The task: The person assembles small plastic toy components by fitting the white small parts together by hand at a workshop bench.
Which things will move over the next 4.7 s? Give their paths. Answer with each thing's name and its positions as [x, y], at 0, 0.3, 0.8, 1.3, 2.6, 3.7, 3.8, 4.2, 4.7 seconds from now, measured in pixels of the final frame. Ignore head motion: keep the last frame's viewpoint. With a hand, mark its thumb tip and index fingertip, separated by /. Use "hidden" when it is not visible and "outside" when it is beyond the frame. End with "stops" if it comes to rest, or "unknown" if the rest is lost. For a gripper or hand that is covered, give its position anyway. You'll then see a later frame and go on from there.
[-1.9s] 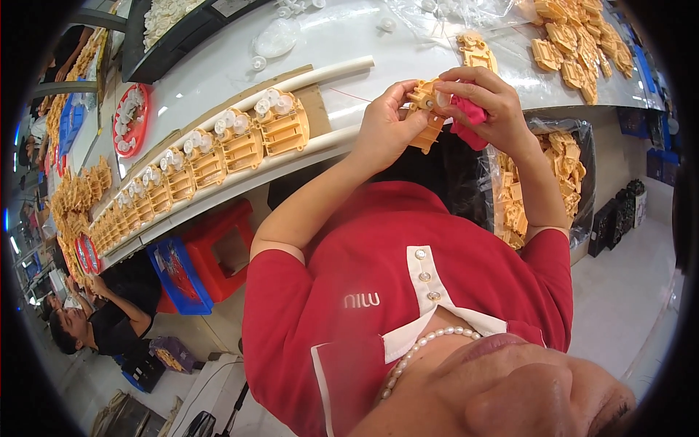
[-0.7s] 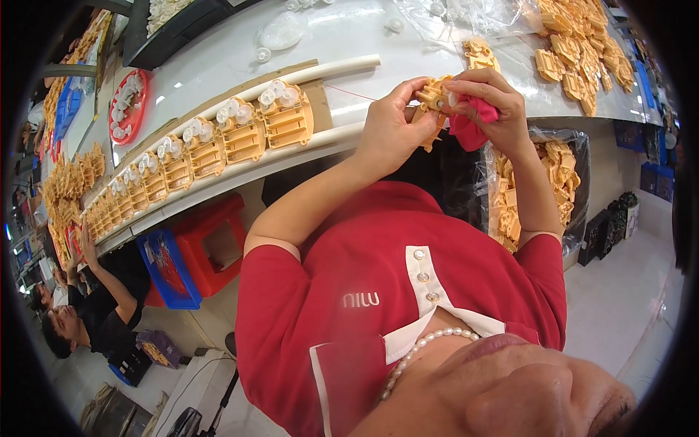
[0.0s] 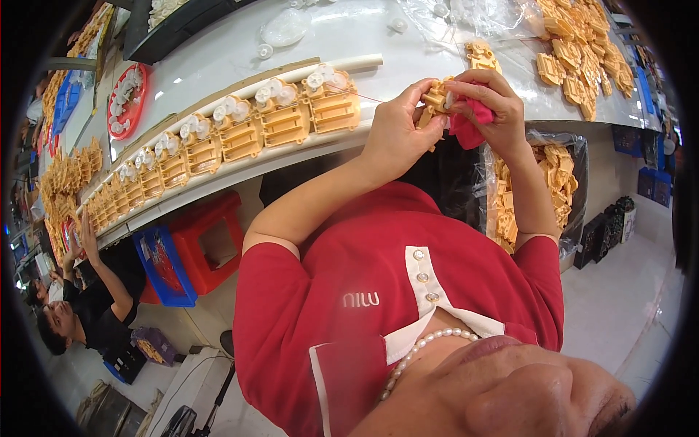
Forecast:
pink cloth: [469, 123] [452, 126] [556, 142] [569, 162] [536, 194] [585, 161] [589, 152] [613, 164] [582, 201]
orange housing with white gears: [434, 107] [411, 118] [512, 146] [523, 147] [525, 136] [547, 160] [546, 156] [548, 177] [576, 169]
orange plastic cover: [482, 57] [482, 57] [553, 72] [565, 108] [560, 139] [585, 169] [578, 165] [575, 177] [615, 178]
small white gear: [449, 99] [425, 99] [524, 117] [530, 116] hidden hidden hidden hidden hidden
left hand: [444, 117]/[437, 84] [416, 119]/[410, 88] [512, 132]/[507, 102] [526, 141]/[515, 106] [549, 136]/[532, 97] [557, 160]/[551, 129] [550, 125]/[543, 109] [553, 128]/[550, 125] [595, 182]/[590, 135]
right hand: [455, 107]/[451, 84] [441, 110]/[435, 80] [544, 79]/[564, 69] [563, 121]/[563, 118] [539, 152]/[541, 152] [629, 150]/[601, 147] [643, 161]/[620, 151] [652, 172]/[643, 164] [575, 187]/[583, 151]

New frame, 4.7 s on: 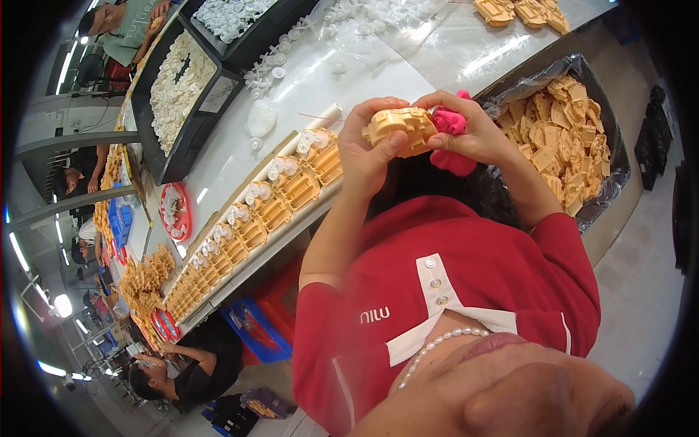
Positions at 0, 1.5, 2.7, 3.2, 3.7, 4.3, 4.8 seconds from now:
pink cloth: [451, 147] [421, 96] [486, 113] [497, 58] [549, 157] [551, 158] [502, 123]
orange housing with white gears: [401, 134] [426, 142] [463, 43] hidden hidden hidden hidden
orange plastic cover: [401, 122] [424, 137] [461, 38] hidden hidden hidden hidden
orange housing with white gears: [323, 154] [323, 154] [323, 154] [323, 154] [323, 154] [340, 135] [360, 117]
left hand: [405, 136]/[390, 99] [437, 134]/[429, 115] [407, 131]/[388, 101] [329, 157]/[308, 144] [367, 135]/[341, 112] [356, 133]/[314, 114] [328, 137]/[323, 118]
right hand: [426, 143]/[422, 106] [439, 103]/[434, 105] [482, 55]/[474, 63] [506, 9]/[500, 18] [535, 142]/[529, 134] [528, 153]/[529, 142] [509, 72]/[502, 71]

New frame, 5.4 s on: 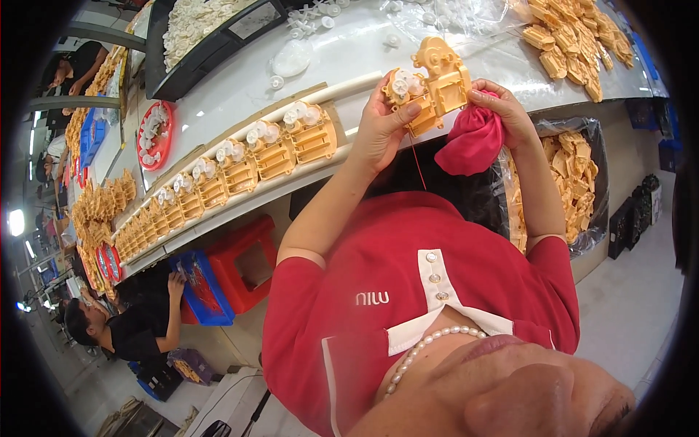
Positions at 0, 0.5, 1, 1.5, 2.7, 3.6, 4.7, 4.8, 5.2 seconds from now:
pink cloth: [472, 140] [469, 144] [483, 144] [501, 121] [520, 109] [495, 92] [509, 83] [511, 66] [475, 56]
orange housing with white gears: [408, 101] [416, 102] [421, 103] [445, 115] [441, 113] [464, 123] [453, 119] [449, 117] [452, 122]
orange plastic cover: [442, 75] [424, 93] [436, 97] [471, 104] [474, 102] [492, 126] [485, 118] [482, 117] [479, 117]
left hand: [420, 107]/[404, 69] [433, 109]/[406, 66] [441, 92]/[421, 63] [482, 126]/[471, 94] [481, 123]/[464, 84] [501, 144]/[496, 95] [483, 130]/[488, 102] [482, 126]/[486, 98] [486, 128]/[484, 96]
right hand: [471, 94]/[468, 93] [457, 104]/[455, 104] [464, 110]/[464, 111] [505, 100]/[483, 87] [535, 76]/[504, 75] [520, 81]/[507, 92] [544, 59]/[510, 57] [543, 47]/[515, 37] [543, 84]/[497, 90]

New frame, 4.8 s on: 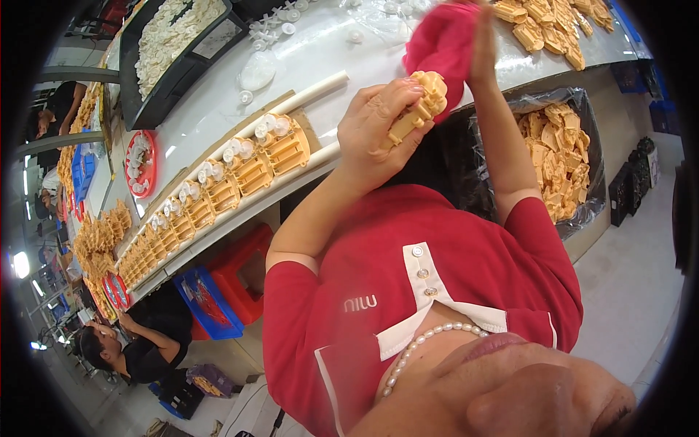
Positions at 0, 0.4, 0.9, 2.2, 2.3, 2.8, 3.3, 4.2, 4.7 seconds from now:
pink cloth: [446, 46] [380, 49] [380, 49] [380, 49] [380, 49] [328, 150] [309, 142] [285, 132] [383, 70]
orange housing with white gears: [416, 107] [413, 108] [415, 118] [381, 117] [368, 121] [310, 149] [308, 160] [320, 168] [335, 162]
orange plastic cover: [423, 111] [418, 113] [420, 123] [389, 120] [377, 124] [315, 152] [314, 165] [327, 173] [346, 166]
left hand: [427, 120]/[420, 90] [430, 123]/[418, 88] [433, 135]/[422, 108] [395, 125]/[387, 97] [380, 127]/[371, 99] [328, 150]/[306, 118] [341, 161]/[314, 118] [349, 163]/[311, 118] [362, 163]/[321, 126]
right hand: [491, 16]/[457, 10] [490, 60]/[439, 77] [471, 68]/[438, 98] [432, 54]/[427, 31] [423, 41]/[432, 21] [349, 107]/[354, 117] [366, 100]/[340, 97] [331, 92]/[331, 114] outside/[421, 17]

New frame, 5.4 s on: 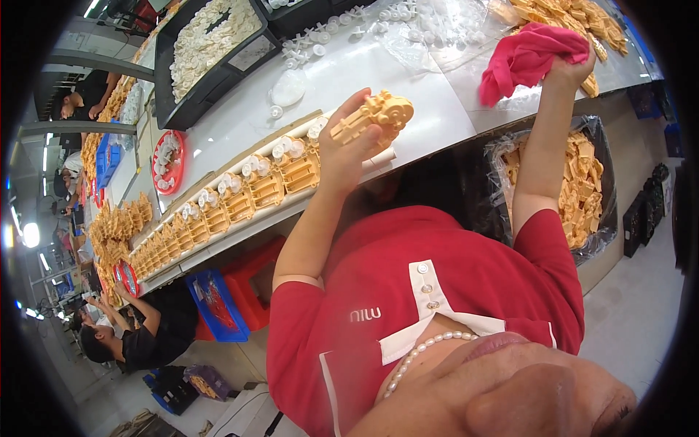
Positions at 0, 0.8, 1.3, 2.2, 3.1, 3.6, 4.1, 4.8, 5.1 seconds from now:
pink cloth: [526, 59] [424, 98] [417, 96] [432, 100] [430, 101] [424, 96] [417, 96] [389, 118] [389, 118]
orange housing with white gears: [371, 122] [393, 131] [397, 147] [379, 123] [378, 127] [396, 142] [394, 141] [298, 140] [270, 179]
orange plastic cover: [377, 117] [409, 140] [416, 153] [385, 116] [388, 123] [412, 147] [416, 144] [375, 96] [366, 101]
left hand: [387, 128]/[370, 92] [416, 145]/[397, 99] [418, 156]/[405, 114] [346, 104]/[375, 97] [359, 115]/[375, 97] [415, 153]/[394, 108] [413, 151]/[394, 110] [264, 142]/[285, 116] [253, 179]/[260, 140]
right hand: [583, 43]/[575, 35] [438, 91]/[416, 90] [436, 85]/[421, 114] [468, 55]/[450, 73] [453, 64]/[425, 76] [445, 93]/[416, 109] [440, 81]/[416, 107] [308, 167]/[303, 111] [281, 207]/[268, 163]

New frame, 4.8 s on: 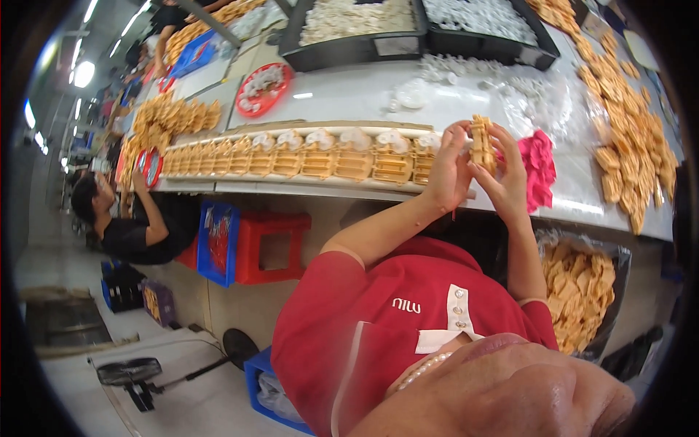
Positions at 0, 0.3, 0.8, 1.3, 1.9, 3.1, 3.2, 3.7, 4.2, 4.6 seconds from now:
orange housing with white gears: [478, 144] [448, 156] [419, 146] [431, 140] [443, 142] [449, 166] [446, 166] [418, 155] [336, 143] [322, 129]
orange plastic cover: [486, 144] [477, 145] [463, 136] [462, 145] [472, 143] [488, 120] stops
small white gear: hidden hidden hidden hidden hidden [463, 144] [461, 144] [431, 121] hidden hidden
left hand: [455, 130]/[474, 123] [441, 148]/[445, 126] [420, 152]/[415, 115] [434, 142]/[431, 109] [442, 142]/[445, 113] [435, 128]/[472, 145] [433, 128]/[470, 144] [402, 121]/[439, 132] [314, 117]/[344, 114] [303, 109]/[328, 101]
right hand: [474, 166]/[492, 129] [447, 180]/[458, 145] [429, 171]/[432, 145] [447, 155]/[445, 134] [466, 138]/[460, 121] [476, 156]/[463, 136] [473, 156]/[456, 134] [440, 129]/[419, 115] [250, 58]/[255, 46] [352, 8]/[356, 5]

